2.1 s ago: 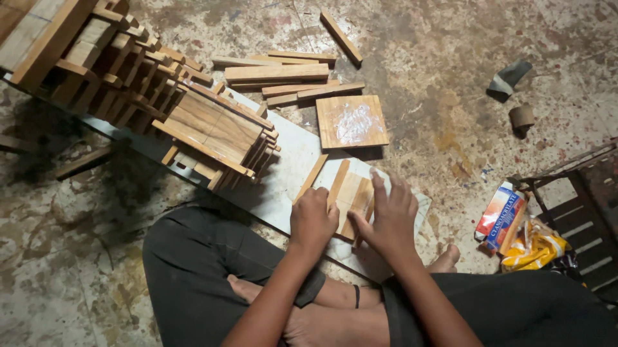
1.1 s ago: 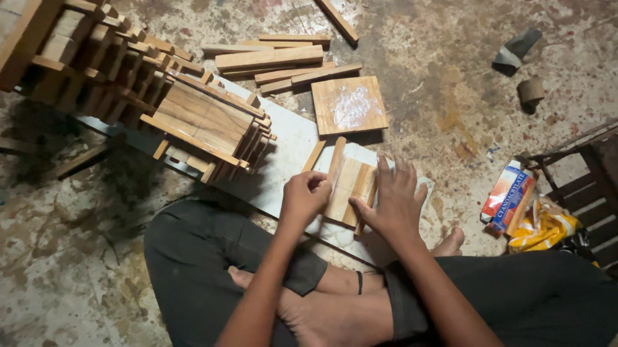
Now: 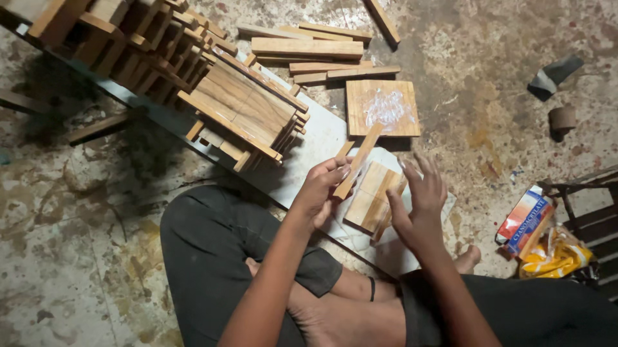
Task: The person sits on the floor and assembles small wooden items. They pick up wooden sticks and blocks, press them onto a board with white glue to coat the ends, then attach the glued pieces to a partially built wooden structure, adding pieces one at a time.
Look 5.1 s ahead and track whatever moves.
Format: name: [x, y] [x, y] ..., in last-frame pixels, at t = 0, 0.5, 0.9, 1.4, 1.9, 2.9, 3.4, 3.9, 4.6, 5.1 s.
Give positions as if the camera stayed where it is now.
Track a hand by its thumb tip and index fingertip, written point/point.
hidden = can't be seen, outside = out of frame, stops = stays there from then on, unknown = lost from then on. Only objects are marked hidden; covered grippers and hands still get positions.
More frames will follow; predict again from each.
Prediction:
thin wooden stick: [358, 160] [346, 114] [358, 105] [351, 112] [381, 117] [396, 135] [393, 134] [401, 135] stops
left hand: [347, 168]/[354, 162] [348, 136]/[343, 130] [353, 124]/[350, 116] [349, 122]/[347, 119] [371, 124]/[384, 122] [390, 148]/[390, 137] [384, 143]/[390, 138] [390, 137]/[407, 137] [388, 135]/[403, 142] [393, 142]/[401, 132]
right hand: [391, 192]/[406, 163] [393, 126]/[417, 100] [383, 135]/[404, 102] [364, 154]/[373, 117] [403, 141]/[428, 76] [416, 137]/[430, 82] [415, 136]/[433, 83] [397, 133]/[431, 87] [384, 136]/[431, 85] [405, 135]/[427, 89]

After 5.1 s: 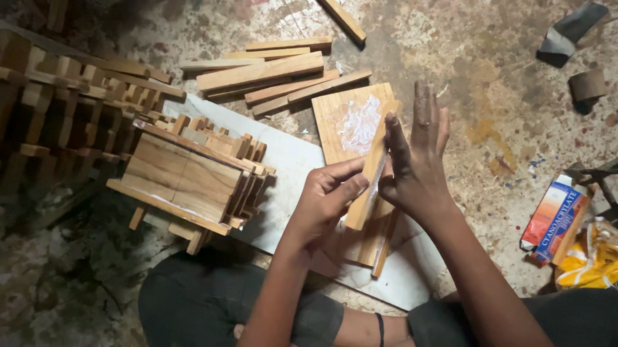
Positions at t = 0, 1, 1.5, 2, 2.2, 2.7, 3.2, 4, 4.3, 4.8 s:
thin wooden stick: [374, 166] [323, 144] [325, 147] [326, 148] [329, 148] [327, 148] stops
left hand: [367, 179]/[377, 160] [326, 155]/[317, 143] [328, 156]/[319, 149] [332, 156]/[322, 147] [334, 157]/[326, 148] [329, 156]/[327, 147] [325, 153]/[327, 147] stops
right hand: [386, 156]/[391, 117] [411, 147]/[413, 105] [392, 143]/[406, 109] [367, 141]/[386, 98] [363, 146]/[385, 97] [361, 151]/[378, 101] [350, 166]/[354, 122] [345, 175]/[349, 129] [364, 152]/[357, 134] [365, 163]/[368, 131]

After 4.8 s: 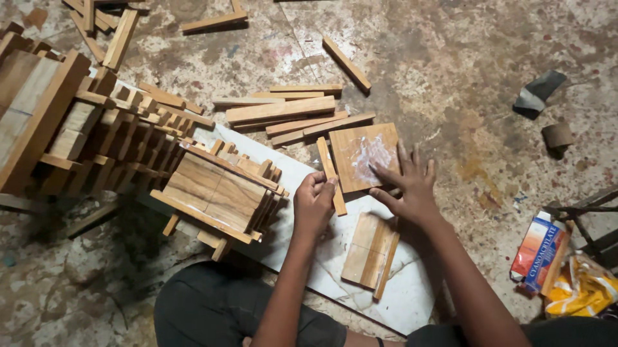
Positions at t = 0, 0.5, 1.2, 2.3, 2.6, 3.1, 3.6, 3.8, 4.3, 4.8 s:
thin wooden stick: [331, 175] [345, 178] [345, 179] [388, 207] [383, 204] [388, 210] [392, 221] [394, 220] [400, 232] [338, 185]
left hand: [334, 179]/[333, 176] [343, 184]/[349, 178] [342, 189]/[346, 175] [368, 214]/[385, 199] [366, 214]/[383, 197] [372, 217]/[390, 202] [377, 224]/[392, 209] [379, 227]/[394, 212] [386, 236]/[397, 221] [326, 193]/[335, 177]
right hand: [369, 192]/[372, 164] [390, 197]/[397, 138] [396, 193]/[371, 157] [433, 219]/[400, 193] [415, 245]/[377, 227] [424, 248]/[396, 215] [434, 237]/[410, 199] [420, 253]/[399, 218] [446, 231]/[439, 184] [418, 220]/[414, 177]

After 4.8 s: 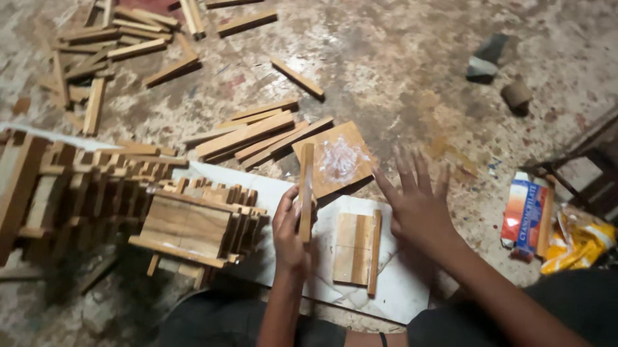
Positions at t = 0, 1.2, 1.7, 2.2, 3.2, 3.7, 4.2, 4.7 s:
thin wooden stick: [306, 193] [299, 182] [331, 190] [315, 190] [445, 318] [405, 309] [313, 254] [331, 251]
left hand: [296, 204]/[303, 186] [292, 194]/[298, 181] [320, 198]/[332, 185] [306, 193]/[315, 178] [505, 303]/[504, 279] [434, 306]/[436, 280] [319, 267]/[312, 251] [327, 261]/[320, 253]
right hand: [394, 209]/[379, 168] [347, 194]/[342, 176] [347, 194]/[327, 157] [373, 191]/[353, 157] [440, 296]/[434, 214] [461, 317]/[427, 235] [404, 251]/[418, 209] [386, 255]/[402, 212]

